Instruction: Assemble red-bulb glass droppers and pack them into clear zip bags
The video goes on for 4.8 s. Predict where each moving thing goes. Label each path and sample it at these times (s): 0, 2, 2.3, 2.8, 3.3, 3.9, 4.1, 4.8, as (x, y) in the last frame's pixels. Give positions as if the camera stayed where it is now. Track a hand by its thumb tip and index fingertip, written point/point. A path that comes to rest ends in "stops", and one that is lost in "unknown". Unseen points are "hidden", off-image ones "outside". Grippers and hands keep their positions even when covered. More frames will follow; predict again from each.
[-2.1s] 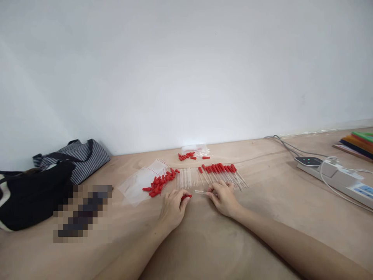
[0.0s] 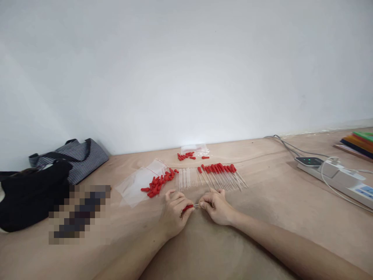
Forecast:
clear glass dropper tube: hidden hidden (202, 184) (202, 199) (201, 200) (201, 200) (201, 199) (200, 203)
left hand: (193, 207)/(193, 210) (186, 200)/(187, 201) (186, 203)/(187, 203) (188, 204)/(191, 197) (189, 201)/(192, 201) (190, 201)/(192, 203) (190, 201)/(192, 204) (193, 204)/(194, 208)
right hand: (202, 203)/(200, 212) (201, 175)/(201, 176) (206, 183)/(206, 183) (205, 203)/(208, 198) (205, 199)/(206, 200) (205, 200)/(198, 201) (208, 200)/(197, 201) (202, 201)/(199, 206)

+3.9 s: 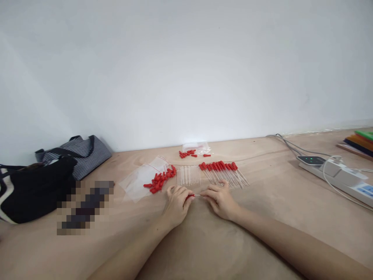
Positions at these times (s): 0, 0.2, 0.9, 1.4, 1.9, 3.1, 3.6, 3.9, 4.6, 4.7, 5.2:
red rubber bulb: (189, 196) (190, 197) (191, 200) (190, 198) (189, 197) (199, 166) stops
clear glass dropper tube: hidden hidden hidden hidden hidden hidden hidden (201, 178) (206, 195) (207, 193) (204, 194)
left hand: (192, 197)/(193, 199) (192, 197)/(194, 200) (195, 200)/(196, 204) (195, 197)/(194, 200) (194, 197)/(194, 200) (169, 173)/(168, 175) (187, 195)/(188, 195) (188, 195)/(188, 195) (194, 194)/(195, 194) stops
right hand: (207, 196)/(200, 197) (209, 196)/(198, 197) (203, 198)/(200, 202) (202, 196)/(199, 201) (202, 196)/(198, 199) (201, 173)/(203, 174) (199, 171)/(202, 173) (203, 181)/(206, 186) (208, 193)/(210, 194) (210, 191)/(210, 193) (205, 195)/(204, 197)

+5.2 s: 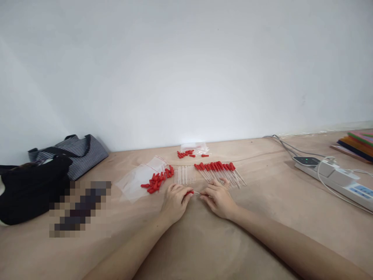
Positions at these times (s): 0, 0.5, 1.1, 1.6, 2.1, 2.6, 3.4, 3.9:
red rubber bulb: (189, 192) (190, 196) (190, 199) (186, 193) (193, 169) (195, 169) hidden hidden
clear glass dropper tube: (202, 194) (201, 196) (200, 197) (199, 190) (201, 177) hidden hidden hidden
left hand: (191, 194)/(193, 193) (192, 196)/(194, 198) (193, 199)/(195, 201) (190, 194)/(191, 196) (165, 181)/(162, 175) (163, 178)/(163, 178) (163, 176)/(163, 178) (170, 173)/(168, 173)
right hand: (203, 195)/(201, 197) (203, 197)/(199, 198) (201, 196)/(200, 201) (202, 192)/(199, 193) (202, 178)/(203, 183) (199, 177)/(200, 178) (198, 176)/(198, 177) (204, 183)/(205, 185)

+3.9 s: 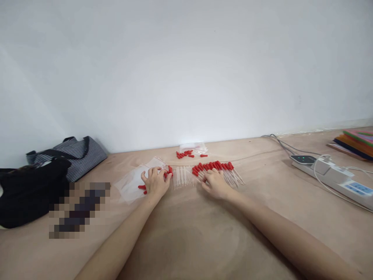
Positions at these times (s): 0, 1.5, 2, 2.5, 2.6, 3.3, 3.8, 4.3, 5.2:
red rubber bulb: hidden (183, 202) (188, 199) (188, 198) (188, 198) (190, 201) (189, 203) (189, 203) (187, 190)
clear glass dropper tube: (198, 179) (203, 191) (204, 195) (202, 198) (202, 198) (201, 200) (200, 201) (200, 202) (200, 194)
left hand: (169, 173)/(167, 174) (181, 201)/(186, 200) (190, 199)/(193, 199) (191, 197)/(192, 198) (190, 198)/(192, 201) (192, 201)/(194, 205) (192, 203)/(194, 206) (192, 202)/(194, 205) (183, 198)/(182, 188)
right hand: (203, 183)/(204, 185) (209, 192)/(206, 190) (209, 195)/(208, 198) (205, 200)/(204, 201) (205, 200)/(203, 202) (209, 199)/(203, 202) (203, 199)/(204, 204) (201, 199)/(202, 207) (201, 192)/(203, 197)

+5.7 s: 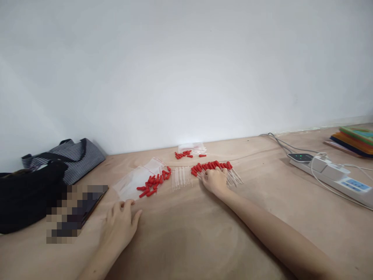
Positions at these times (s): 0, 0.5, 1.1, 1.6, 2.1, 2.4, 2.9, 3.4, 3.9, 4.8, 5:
clear glass dropper tube: hidden hidden hidden (203, 186) (201, 198) (200, 194) (197, 194) (199, 198) (199, 201) (200, 199) (203, 181)
left hand: (138, 209)/(134, 204) (133, 210)/(136, 210) (176, 208)/(181, 209) (186, 198)/(186, 199) (186, 199)/(189, 198) (187, 197)/(190, 198) (186, 194)/(189, 196) (189, 200)/(189, 203) (192, 203)/(193, 206) (190, 200)/(190, 199) (186, 195)/(180, 181)
right hand: (203, 175)/(206, 179) (196, 173)/(203, 173) (196, 176)/(194, 178) (211, 189)/(212, 192) (203, 203)/(206, 196) (203, 193)/(203, 194) (200, 196)/(197, 198) (201, 198)/(200, 201) (201, 199)/(202, 205) (203, 199)/(203, 201) (207, 183)/(206, 187)

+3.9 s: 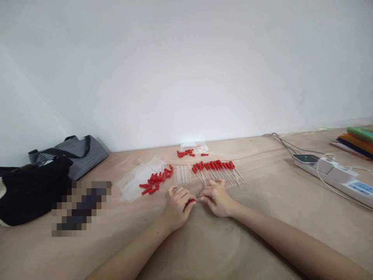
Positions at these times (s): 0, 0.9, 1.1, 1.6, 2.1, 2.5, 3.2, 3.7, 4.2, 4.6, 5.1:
clear glass dropper tube: (200, 199) (202, 198) (204, 180) hidden hidden hidden hidden hidden hidden hidden hidden
left hand: (193, 201)/(194, 204) (192, 199)/(192, 198) (187, 193)/(182, 180) (182, 192)/(181, 185) (166, 174)/(164, 174) (171, 173)/(169, 176) (181, 199)/(182, 200) (187, 201)/(188, 202) (187, 198)/(188, 199) (189, 197)/(190, 198) (192, 201)/(193, 204)
right hand: (202, 198)/(203, 204) (205, 198)/(205, 200) (208, 182)/(207, 186) (207, 172)/(208, 175) (196, 173)/(199, 175) (195, 173)/(196, 174) (216, 194)/(218, 196) (204, 200)/(208, 198) (203, 195)/(203, 197) (201, 201)/(201, 200) (202, 201)/(202, 203)

